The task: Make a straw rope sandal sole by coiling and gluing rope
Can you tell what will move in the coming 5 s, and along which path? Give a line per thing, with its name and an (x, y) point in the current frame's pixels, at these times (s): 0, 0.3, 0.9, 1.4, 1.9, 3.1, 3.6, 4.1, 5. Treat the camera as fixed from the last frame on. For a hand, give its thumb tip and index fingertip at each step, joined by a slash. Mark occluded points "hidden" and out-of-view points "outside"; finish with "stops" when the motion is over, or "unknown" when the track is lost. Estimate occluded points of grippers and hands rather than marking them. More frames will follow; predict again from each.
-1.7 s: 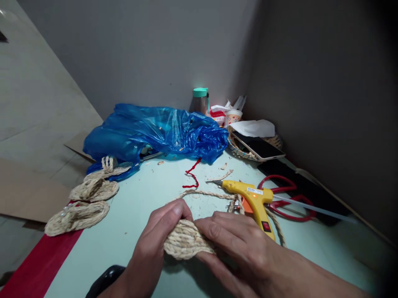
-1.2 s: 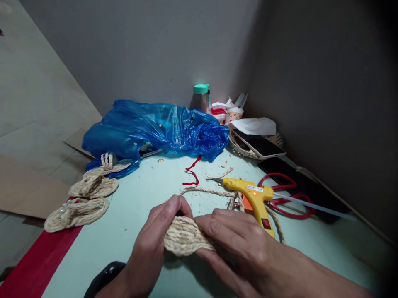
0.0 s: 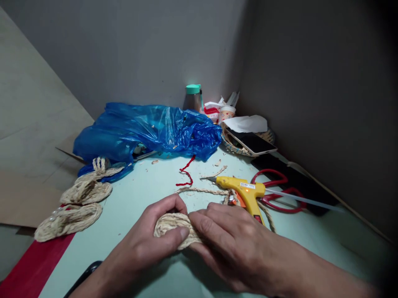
coiled straw rope sole with trailing rope: (180, 229) (180, 230) (179, 234) (180, 233) (182, 216) (206, 188) (199, 194) (188, 208) (188, 209)
left hand: (192, 223)/(186, 222) (192, 229)/(186, 224) (185, 233)/(185, 231) (189, 227)/(186, 228) (134, 187)/(142, 182) (157, 181)/(149, 178) (184, 210)/(177, 176) (182, 210)/(178, 188) (187, 216)/(178, 190)
right hand: (195, 247)/(189, 227) (199, 241)/(189, 228) (206, 253)/(191, 239) (204, 239)/(188, 228) (199, 232)/(194, 216) (219, 209)/(221, 182) (207, 210)/(209, 186) (200, 224)/(199, 202) (200, 226)/(197, 204)

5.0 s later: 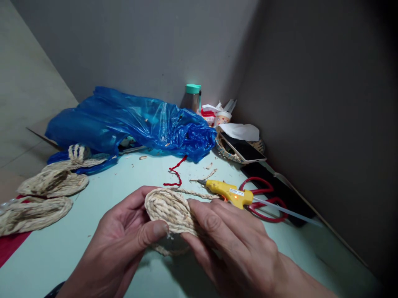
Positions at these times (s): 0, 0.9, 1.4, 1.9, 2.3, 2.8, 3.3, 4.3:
coiled straw rope sole with trailing rope: (174, 212) (175, 211) (171, 206) (165, 214) (164, 218) (161, 218) (152, 212) (138, 196)
left hand: (172, 221)/(166, 190) (172, 223)/(171, 192) (166, 204)/(168, 181) (158, 198)/(161, 180) (162, 213)/(161, 190) (157, 210)/(159, 207) (148, 196)/(153, 181) (127, 183)/(124, 173)
right hand: (186, 232)/(186, 208) (186, 235)/(185, 210) (181, 256)/(186, 201) (185, 232)/(173, 203) (168, 234)/(156, 243) (159, 234)/(146, 257) (153, 253)/(144, 246) (214, 176)/(203, 184)

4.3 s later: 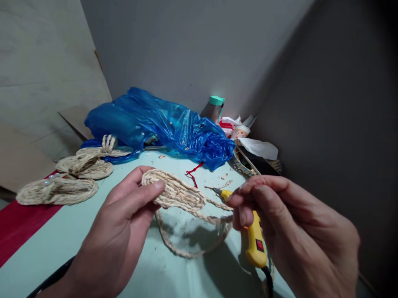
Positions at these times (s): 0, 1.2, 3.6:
coiled straw rope sole with trailing rope: (174, 191) (178, 182) (196, 201)
left hand: (167, 178)/(164, 168) (164, 172)/(162, 158) unknown
right hand: (255, 186)/(243, 191) (240, 209)/(239, 191) (248, 236)/(225, 235)

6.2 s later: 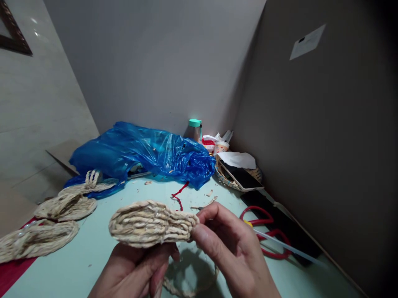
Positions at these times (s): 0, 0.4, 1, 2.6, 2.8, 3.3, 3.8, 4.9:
coiled straw rope sole with trailing rope: (154, 224) (153, 223) (138, 235) (164, 242) stops
right hand: (194, 221)/(198, 235) (193, 222)/(196, 237) (186, 240)/(184, 236) (181, 260)/(177, 266) (187, 243)/(182, 252) (202, 223)/(202, 205) (181, 245)/(180, 250) (191, 233)/(186, 243)

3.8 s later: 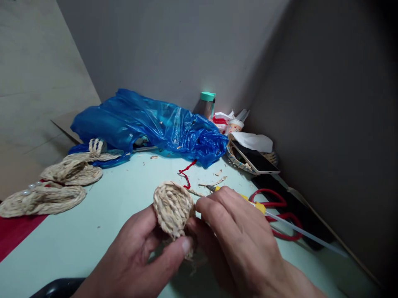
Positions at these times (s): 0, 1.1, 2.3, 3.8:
coiled straw rope sole with trailing rope: (175, 214) (177, 213) (179, 218) (163, 204)
left hand: (202, 240)/(202, 208) (201, 240)/(201, 208) (206, 238)/(203, 207) (188, 214)/(180, 193)
right hand: (197, 220)/(193, 225) (209, 208)/(203, 219) (240, 181)/(235, 184) (198, 231)/(189, 233)

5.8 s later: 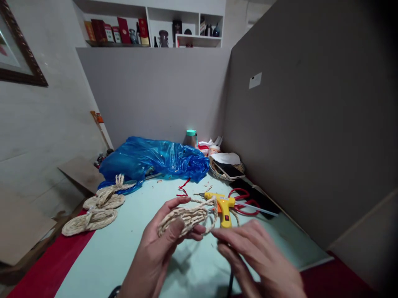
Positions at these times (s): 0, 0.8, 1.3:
coiled straw rope sole with trailing rope: (183, 220) (175, 242) (179, 233)
left hand: (186, 211)/(189, 199) (180, 229)/(189, 214) (180, 225)/(183, 210)

